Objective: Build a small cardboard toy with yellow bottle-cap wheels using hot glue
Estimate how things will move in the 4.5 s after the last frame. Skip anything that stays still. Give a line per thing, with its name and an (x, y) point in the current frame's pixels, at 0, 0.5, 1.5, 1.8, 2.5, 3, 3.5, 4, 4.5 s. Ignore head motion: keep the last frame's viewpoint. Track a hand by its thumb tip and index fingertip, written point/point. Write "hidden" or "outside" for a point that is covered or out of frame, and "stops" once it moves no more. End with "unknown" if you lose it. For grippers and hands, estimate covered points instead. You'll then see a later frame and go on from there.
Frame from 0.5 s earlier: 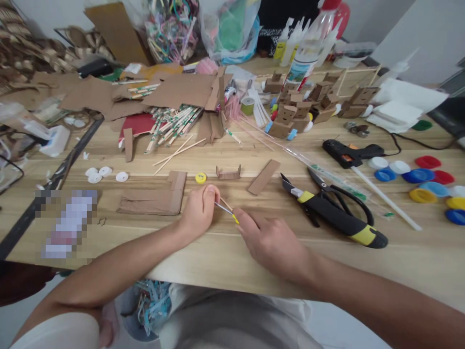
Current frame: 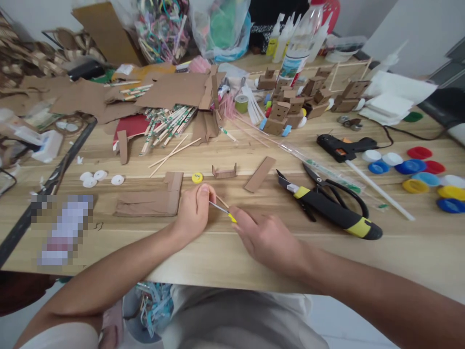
yellow and black screwdriver: (232, 218) (233, 217) (234, 220) (235, 216) (232, 216) (232, 213) (229, 211) (229, 207) (253, 187)
left hand: (208, 183)/(210, 205) (210, 176)/(209, 204) (209, 179)/(210, 208) (212, 179)/(211, 206) (211, 180)/(210, 204) (209, 179)/(209, 203) (205, 181)/(208, 202) (207, 171)/(207, 196) (222, 142)/(230, 169)
right hand: (231, 221)/(223, 224) (231, 221)/(223, 225) (234, 221)/(226, 227) (233, 212)/(225, 229) (233, 217)/(222, 221) (229, 215)/(220, 224) (228, 210)/(218, 223) (225, 204)/(217, 215) (255, 193)/(247, 184)

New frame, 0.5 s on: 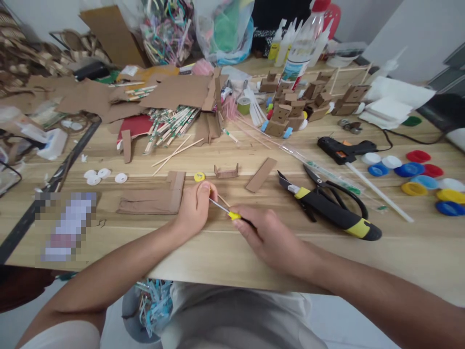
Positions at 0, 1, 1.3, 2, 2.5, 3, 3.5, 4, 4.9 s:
yellow and black screwdriver: (235, 216) (236, 218) (237, 215) (234, 215) (234, 212) (231, 210) (231, 206) (255, 186) (249, 200)
yellow bottle cap: hidden hidden hidden hidden hidden hidden hidden (221, 172) (219, 181)
left hand: (213, 175)/(211, 202) (212, 177)/(213, 206) (215, 178)/(213, 205) (214, 179)/(213, 203) (212, 178)/(211, 202) (208, 180)/(210, 201) (210, 171)/(210, 195) (225, 142)/(233, 169) (235, 160)/(223, 178)
right hand: (233, 219)/(225, 224) (236, 219)/(227, 226) (235, 210)/(227, 227) (235, 216)/(223, 220) (231, 214)/(222, 223) (230, 209)/(220, 221) (228, 202)/(219, 214) (257, 192)/(249, 184) (256, 203)/(241, 194)

